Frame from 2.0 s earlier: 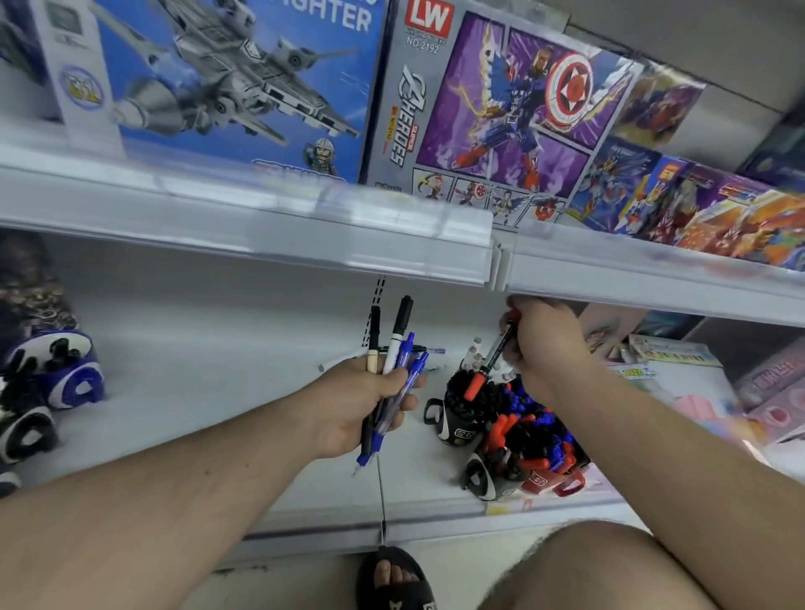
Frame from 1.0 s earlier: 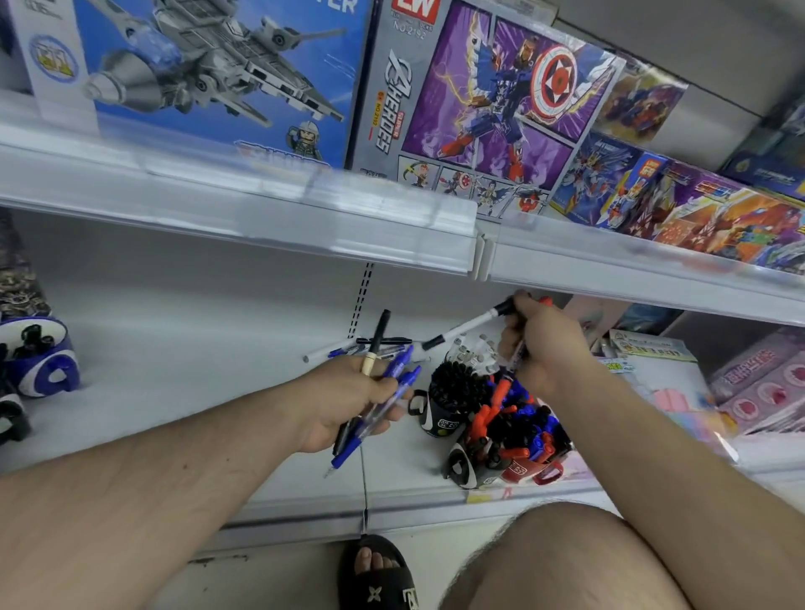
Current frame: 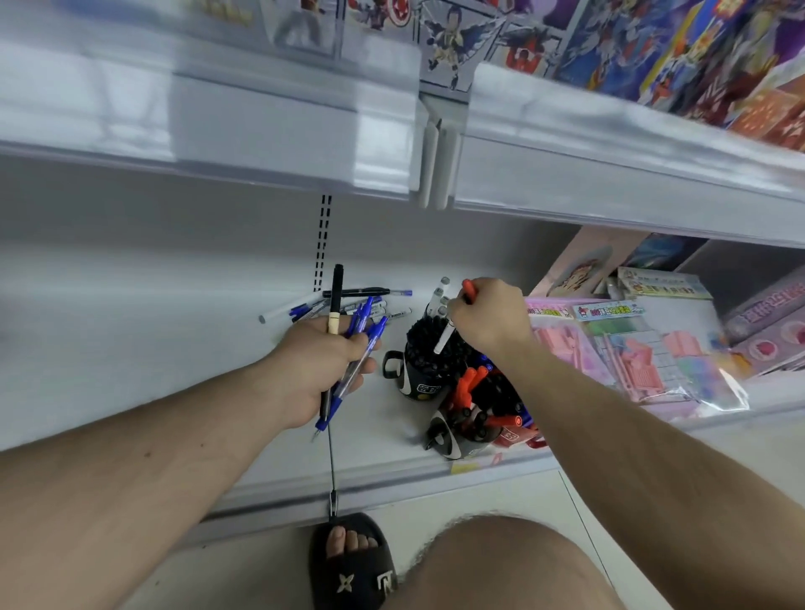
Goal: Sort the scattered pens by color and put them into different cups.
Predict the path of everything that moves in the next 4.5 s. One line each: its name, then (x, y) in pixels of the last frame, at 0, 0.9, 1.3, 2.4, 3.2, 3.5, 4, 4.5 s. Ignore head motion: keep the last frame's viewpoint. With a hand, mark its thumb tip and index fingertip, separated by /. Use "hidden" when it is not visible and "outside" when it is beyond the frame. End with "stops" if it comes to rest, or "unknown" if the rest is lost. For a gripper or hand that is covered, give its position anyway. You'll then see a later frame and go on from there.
red-capped marker: (469, 294) (442, 346) (533, 326) hidden hidden hidden hidden hidden
black pen with cream label: (333, 323) (337, 331) (356, 327) (350, 332) (209, 296) (41, 299) outside outside
bunch of blue ballpoint pens: (351, 369) (353, 381) (372, 375) (367, 380) (30, 455) outside outside outside
left hand: (361, 341)/(374, 331) (366, 357)/(378, 339) (383, 349)/(393, 338) (379, 353)/(391, 337) (81, 382)/(110, 401) outside outside outside
right hand: (462, 296)/(468, 313) (427, 339)/(437, 316) (554, 272)/(538, 308) (449, 309)/(472, 302) (281, 244)/(264, 270) (132, 264)/(107, 273) outside outside

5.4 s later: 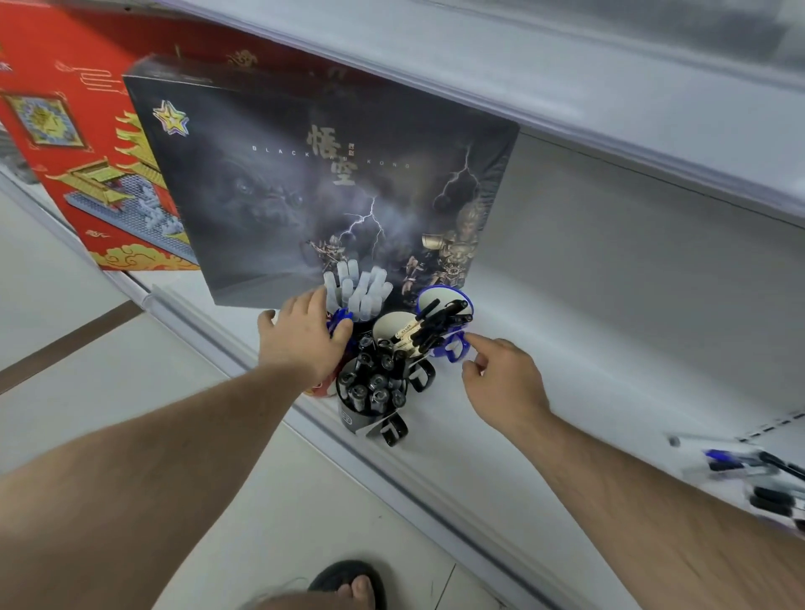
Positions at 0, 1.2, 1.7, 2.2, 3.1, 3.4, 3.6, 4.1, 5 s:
bunch of mixed pens and markers: (774, 488) (774, 488) (774, 488) (800, 491) (752, 478) (681, 509) (672, 526) (618, 575) (577, 530)
white labeled marker with black cap: hidden hidden hidden hidden outside (742, 602) outside outside (637, 576)
left hand: (346, 315)/(323, 293) (683, 601)/(665, 515) (694, 589)/(673, 513) (713, 571)/(696, 507) outside/(697, 558) (682, 609)/(673, 560) (656, 585)/(632, 549) (684, 550)/(702, 588) (648, 558)/(664, 572)
right hand: (473, 360)/(460, 343) (737, 549)/(725, 536) unknown

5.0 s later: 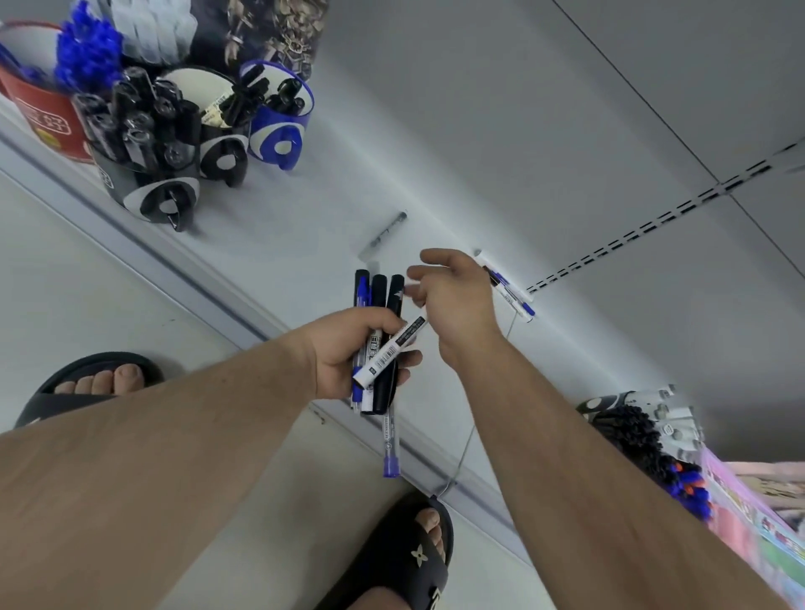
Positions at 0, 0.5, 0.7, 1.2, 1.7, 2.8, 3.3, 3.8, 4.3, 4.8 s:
bunch of mixed pens and markers: (377, 346) (369, 341) (375, 325) (371, 314) (341, 311) (383, 294) (243, 154) outside outside outside
translucent gray pen: (384, 235) (384, 235) (384, 235) (384, 235) (384, 235) (442, 304) (344, 175) (330, 112) outside outside
white pen with frosted cap: (503, 275) (503, 275) (503, 275) (503, 275) (475, 287) (482, 314) (430, 284) (434, 194) (290, 16) outside
white marker with black cap: (508, 297) (508, 297) (508, 297) (488, 274) (473, 287) (530, 342) (458, 331) (436, 199) outside outside
blue ballpoint pen: (513, 294) (513, 294) (513, 294) (494, 309) (475, 323) (511, 418) (395, 386) (373, 265) (238, 85) hidden
white labeled marker with black cap: (394, 348) (394, 347) (401, 325) (399, 327) (366, 325) (409, 295) (312, 171) (160, 59) outside (26, 2)
thick black marker: (389, 343) (380, 336) (385, 319) (381, 314) (351, 312) (389, 282) (272, 150) (138, 31) outside outside
left hand: (407, 336)/(414, 342) (401, 327)/(405, 331) (405, 315)/(403, 313) (396, 307)/(388, 304) (362, 307)/(350, 299) (428, 261)/(449, 275) (318, 115)/(320, 137) (195, 17)/outside outside outside
right hand: (424, 294)/(416, 256) (395, 266)/(380, 279) (443, 273)/(439, 283) (484, 312)/(503, 272) (465, 288)/(460, 287) (436, 323)/(431, 311) (395, 220)/(392, 248) (386, 143)/(402, 153) outside outside

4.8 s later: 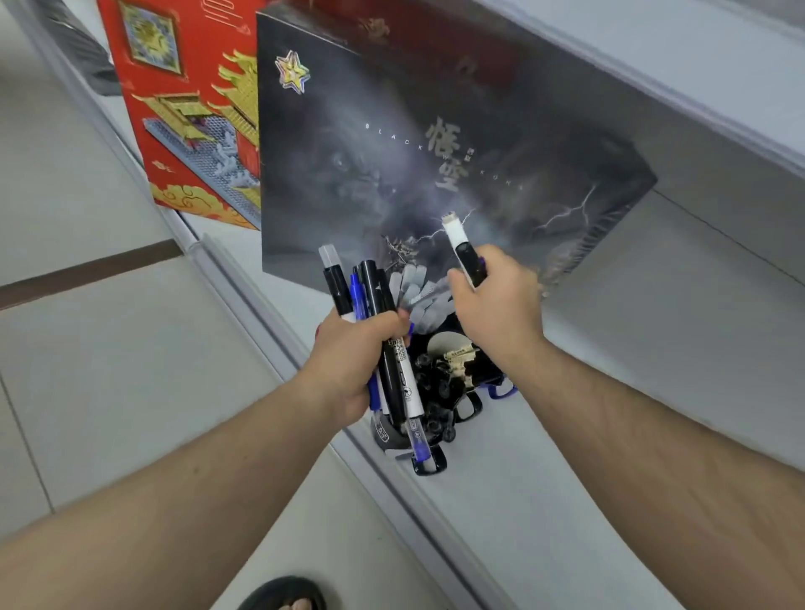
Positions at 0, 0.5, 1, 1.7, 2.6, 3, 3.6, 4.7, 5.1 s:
bunch of mixed pens and markers: (381, 343) (374, 355) (374, 356) (522, 391) outside outside outside outside outside
translucent gray pen: (434, 299) (414, 301) (408, 311) hidden hidden hidden hidden hidden hidden
white pen with frosted cap: (468, 258) (425, 264) (432, 314) (652, 484) outside outside outside hidden hidden
white marker with black cap: (479, 279) (439, 279) (450, 313) (729, 541) outside hidden outside outside hidden
white labeled marker with black cap: (401, 358) (396, 366) (395, 367) (541, 423) outside outside outside outside outside
thick black marker: (384, 343) (379, 355) (378, 356) (531, 393) outside outside outside outside outside
left hand: (409, 321)/(404, 315) (403, 337)/(403, 329) (402, 338)/(399, 329) (583, 390)/(592, 393) outside outside outside outside outside
right hand: (457, 266)/(466, 275) (430, 284)/(437, 288) (421, 328)/(424, 318) (624, 449)/(659, 498) outside outside outside outside outside

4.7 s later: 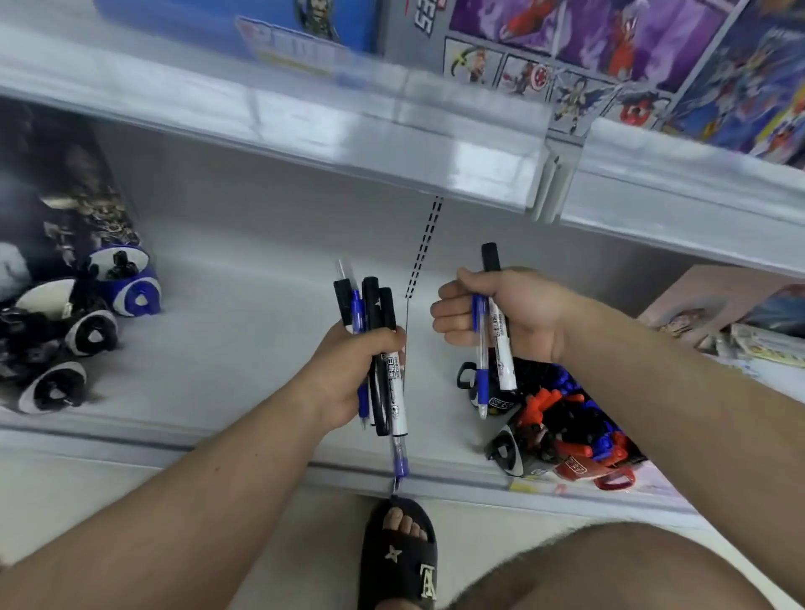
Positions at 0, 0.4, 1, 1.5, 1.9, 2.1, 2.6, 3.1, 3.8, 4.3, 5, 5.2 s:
bunch of mixed pens and markers: (375, 358) (321, 387) (304, 407) (294, 384) (310, 393) (345, 405) (406, 379) (403, 375) (412, 382) (410, 388) stops
white marker with black cap: (498, 317) (441, 332) (364, 330) (357, 342) (389, 373) (421, 377) (637, 356) (616, 411) (578, 422) (570, 426) hidden hidden
blue ballpoint pen: (482, 352) (418, 376) (358, 407) (324, 356) hidden hidden hidden hidden hidden hidden hidden hidden
white labeled marker with black cap: (394, 365) (345, 394) (334, 432) (328, 396) (343, 404) (377, 419) (570, 370) (575, 417) (560, 429) (558, 418) (551, 411) hidden
thick black marker: (376, 357) (323, 385) (308, 412) (299, 383) (313, 392) (351, 407) (417, 378) (418, 377) (427, 386) (424, 392) stops
left hand: (406, 342)/(402, 341) (359, 361)/(358, 354) (350, 396)/(356, 385) (331, 354)/(337, 342) (355, 360)/(364, 353) (386, 371)/(389, 369) (438, 361)/(423, 356) (429, 360)/(407, 352) (437, 369)/(416, 354) stops
right hand: (454, 275)/(441, 297) (387, 271)/(381, 302) (312, 276)/(323, 315) (294, 326)/(288, 298) (315, 332)/(311, 320) (353, 348)/(363, 339) (616, 315)/(612, 322) (611, 371)/(612, 383) (566, 400)/(586, 399) (581, 397)/(591, 388) (556, 415)/(593, 399) (553, 398)/(578, 370)

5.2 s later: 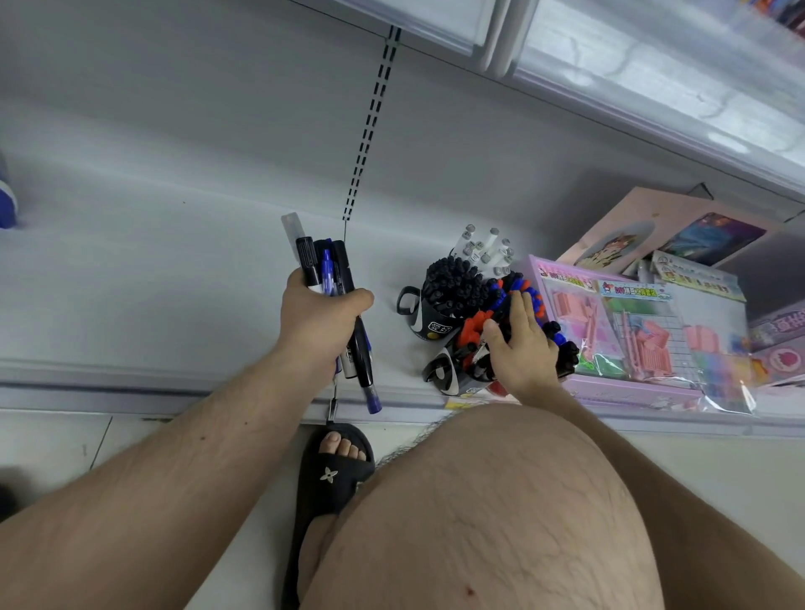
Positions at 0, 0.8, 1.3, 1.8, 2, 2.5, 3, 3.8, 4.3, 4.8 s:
bunch of mixed pens and markers: (337, 311) (331, 305) (323, 304) (297, 317) (260, 339) (197, 320) (179, 277) (257, 324) (263, 382) (255, 403)
blue ballpoint pen: hidden hidden (345, 304) (311, 303) (294, 302) (235, 300) (207, 236) hidden hidden hidden
thick black marker: (352, 314) (347, 310) (331, 308) (296, 338) (279, 361) (358, 332) (338, 388) (316, 297) (366, 308) (454, 291)
pair of white markers with black caps: hidden hidden hidden hidden hidden (181, 311) (159, 271) (232, 319) (264, 365) (311, 335)
left hand: (366, 291)/(339, 272) (359, 287)/(335, 271) (365, 295)/(354, 285) (339, 328)/(360, 278) (330, 336)/(338, 314) (248, 270)/(258, 257) (204, 203)/(206, 188) (302, 327)/(324, 284) (312, 398)/(329, 338) (319, 377)/(330, 365)
right hand: (491, 318)/(517, 291) (453, 364)/(468, 320) (452, 264)/(457, 275) (261, 264)/(312, 266) (267, 278)/(285, 296) (326, 185)/(294, 191) (200, 324)/(242, 313) (210, 255)/(209, 181) (254, 257)/(300, 309) (341, 209)/(383, 260)

